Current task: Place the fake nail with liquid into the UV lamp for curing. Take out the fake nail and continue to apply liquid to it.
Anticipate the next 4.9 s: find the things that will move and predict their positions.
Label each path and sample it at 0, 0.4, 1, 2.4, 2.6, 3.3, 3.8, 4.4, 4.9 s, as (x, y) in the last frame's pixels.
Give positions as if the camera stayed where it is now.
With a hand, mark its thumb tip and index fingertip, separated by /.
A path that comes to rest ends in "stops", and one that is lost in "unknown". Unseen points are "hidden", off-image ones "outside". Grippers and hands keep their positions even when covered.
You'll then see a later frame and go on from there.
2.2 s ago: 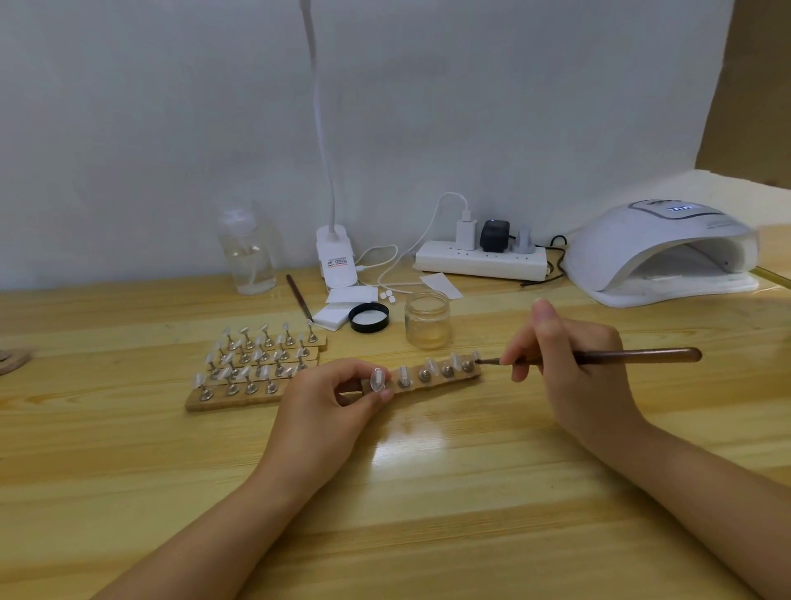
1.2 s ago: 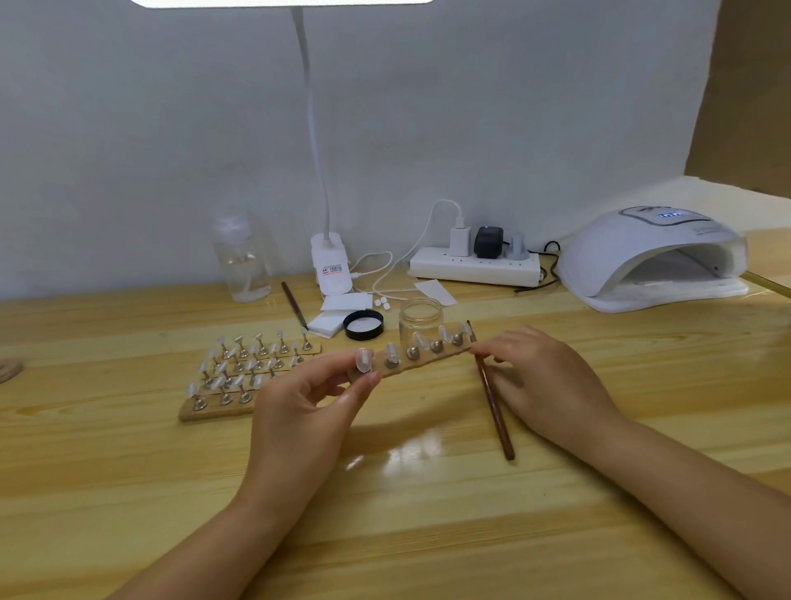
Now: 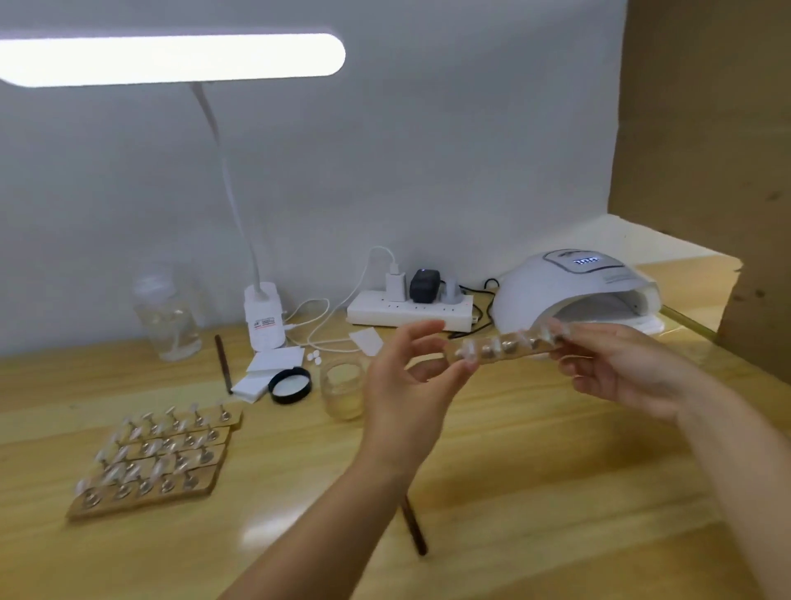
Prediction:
brown-handled nail brush: (405, 505) (405, 505) (405, 505) (405, 505) (405, 505) (405, 505) (405, 505) (405, 505) (391, 464)
wooden strip with fake nail stands: (504, 350) (616, 334) (624, 333) (577, 313) stops
wooden strip with fake nail stands: (142, 499) (142, 499) (142, 499) (142, 499) (142, 499) (142, 499) (142, 499) (142, 499) (161, 484)
left hand: (480, 360)/(454, 319) (584, 331)/(561, 315) (546, 331)/(536, 293) (530, 330)/(524, 296) (533, 334)/(529, 299) (531, 321)/(522, 307) (509, 142)/(530, 107) (24, 496)/(49, 473) (83, 533)/(68, 512)
right hand: (549, 329)/(537, 343) (663, 318)/(666, 334) (670, 320)/(670, 336) (598, 247)/(570, 246) (594, 259)/(570, 246) (587, 257)/(574, 235) (471, 329)/(468, 355) (353, 436)/(406, 451) (367, 420)/(387, 448)

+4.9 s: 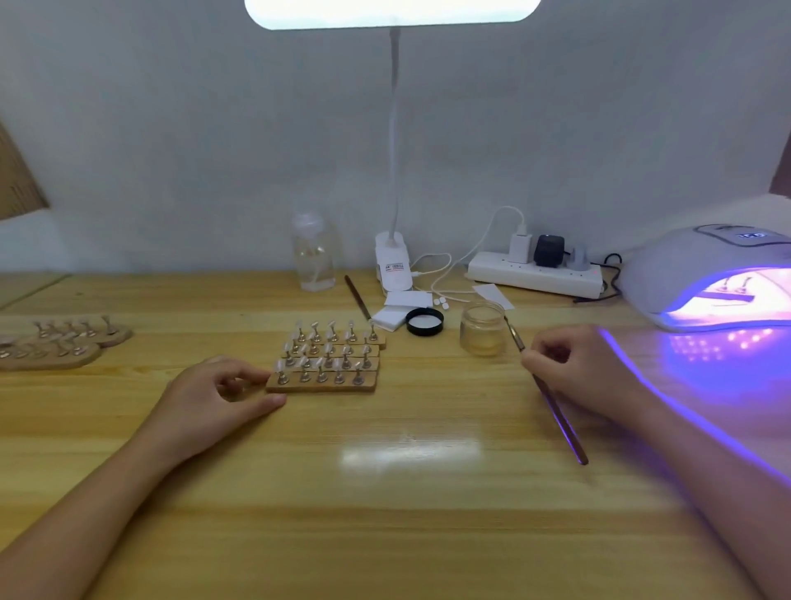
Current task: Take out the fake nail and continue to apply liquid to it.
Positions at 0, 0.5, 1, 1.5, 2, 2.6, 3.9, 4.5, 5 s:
brown-handled nail brush: (546, 392) (572, 325) (589, 328) (608, 304) (558, 258) (508, 276) (571, 376) (547, 415) (538, 411)
wooden strip with fake nail stands: (321, 384) (362, 397) (480, 391) (474, 385) (473, 384) (477, 381) (465, 387) stops
fake nail on a metal stand: (282, 372) (322, 397) (439, 382) (433, 375) (432, 373) (432, 373) (436, 373) (442, 373) (444, 374)
left hand: (282, 401)/(275, 382) (323, 421)/(326, 400) (443, 394)/(441, 383) (434, 387)/(435, 374) (434, 386)/(434, 372) (437, 386)/(434, 375) (438, 374)/(445, 373) stops
right hand: (518, 353)/(543, 377) (575, 287)/(563, 317) (576, 298)/(572, 283) (579, 261)/(565, 299) (510, 238)/(532, 274) (465, 267)/(502, 292) (512, 315)/(485, 353) (486, 365)/(461, 385) (493, 358)/(453, 376)

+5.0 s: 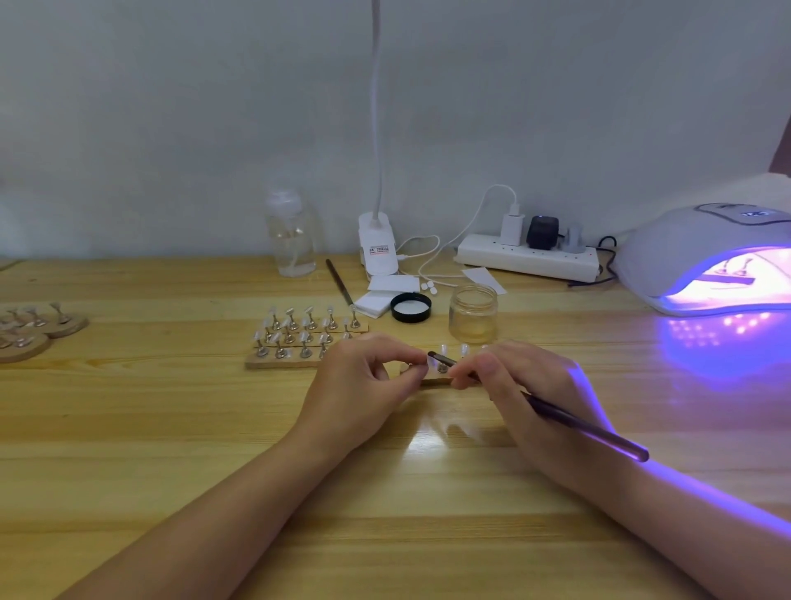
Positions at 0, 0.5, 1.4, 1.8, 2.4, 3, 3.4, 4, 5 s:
brown-handled nail brush: (538, 405) (534, 405) (538, 400) (532, 401) (540, 401) (560, 406) (534, 400) (551, 395) (538, 396)
right hand: (487, 345)/(441, 366) (476, 348)/(441, 373) (476, 348)/(446, 365) (471, 350)/(439, 370) (485, 342)/(449, 365) (497, 345)/(461, 393) (471, 346)/(441, 365) (493, 340)/(455, 370) (476, 345)/(443, 373)

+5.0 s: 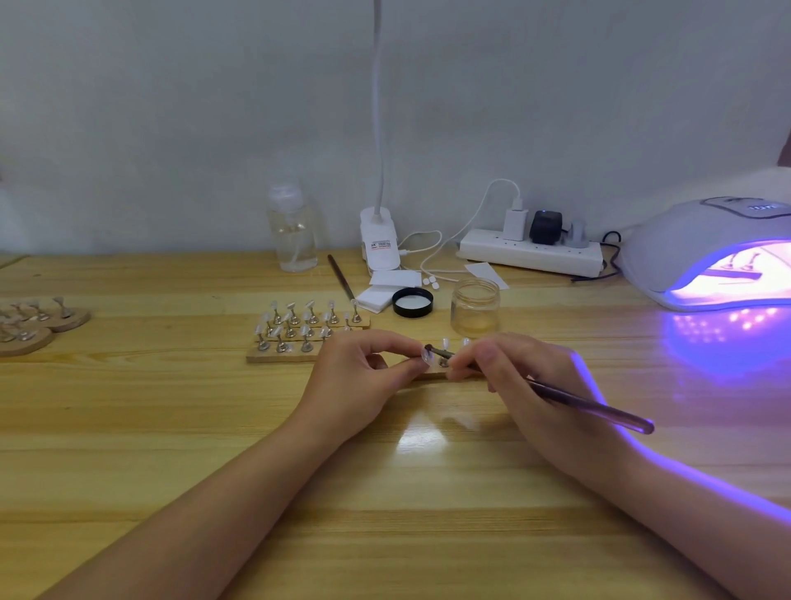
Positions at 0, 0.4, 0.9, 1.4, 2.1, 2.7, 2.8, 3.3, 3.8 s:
brown-handled nail brush: (540, 388) (560, 395) (542, 387) (544, 386) (551, 388) (551, 394) (540, 390) (558, 395) (550, 389)
right hand: (478, 337)/(444, 366) (487, 345)/(457, 391) (471, 344)/(445, 378) (481, 335)/(449, 364) (489, 333)/(452, 365) (484, 339)/(449, 374) (479, 342)/(445, 374) (489, 342)/(458, 392) (494, 339)/(454, 383)

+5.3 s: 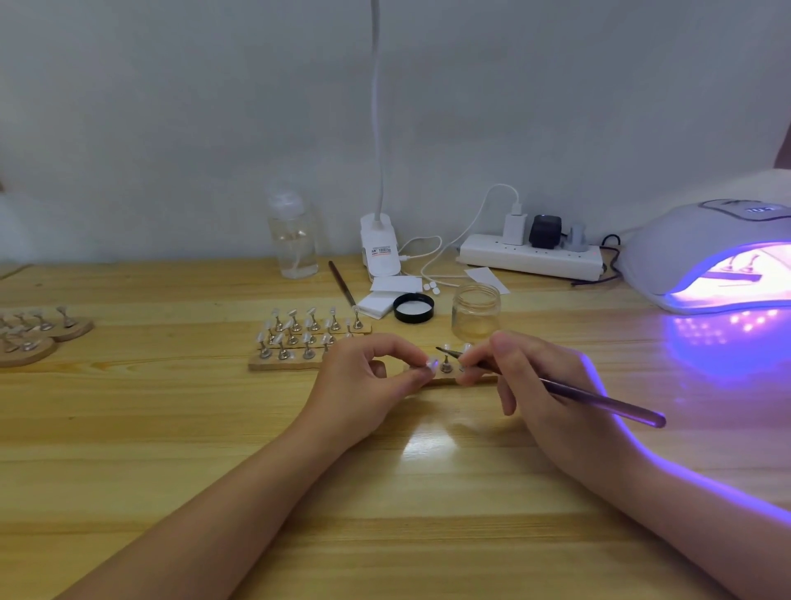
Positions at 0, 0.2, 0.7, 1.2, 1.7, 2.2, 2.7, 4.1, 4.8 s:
brown-handled nail brush: (551, 386) (556, 392) (559, 393) (571, 389) (541, 407) (549, 402) (550, 404) (562, 393) (550, 395)
right hand: (486, 337)/(457, 366) (482, 345)/(456, 390) (493, 343)/(460, 390) (493, 340)/(468, 378) (454, 369)/(455, 386) (477, 352)/(462, 393) (479, 356)/(457, 395) (493, 339)/(468, 374) (480, 346)/(462, 386)

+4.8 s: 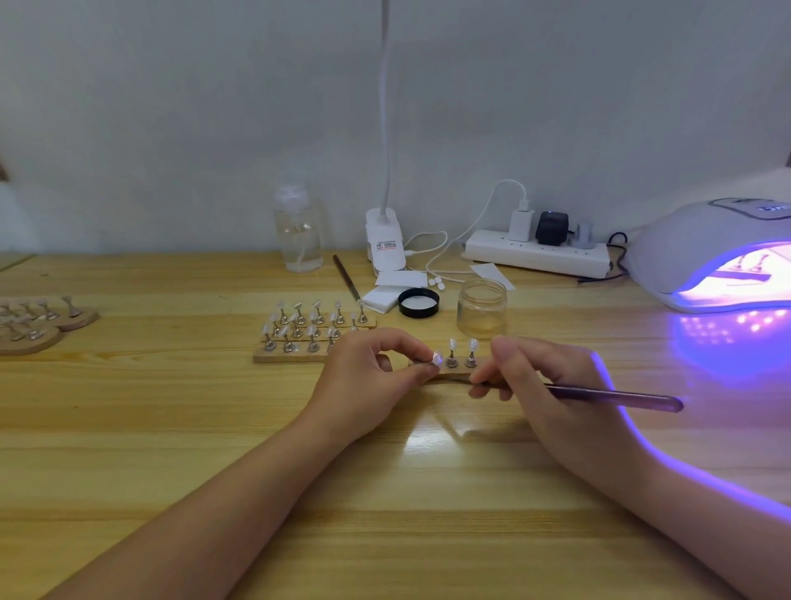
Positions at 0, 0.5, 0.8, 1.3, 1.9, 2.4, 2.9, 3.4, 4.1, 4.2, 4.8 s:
brown-handled nail brush: (559, 391) (558, 396) (555, 382) (555, 394) (558, 393) (566, 395) (571, 392) (575, 385) (567, 387) (572, 384) (559, 390)
right hand: (488, 340)/(469, 380) (493, 348)/(468, 394) (493, 332)/(471, 365) (486, 347)/(463, 384) (489, 346)/(464, 378) (498, 339)/(470, 381) (506, 333)/(473, 382) (518, 324)/(477, 362) (509, 333)/(468, 373) (514, 325)/(474, 358) (499, 343)/(469, 380)

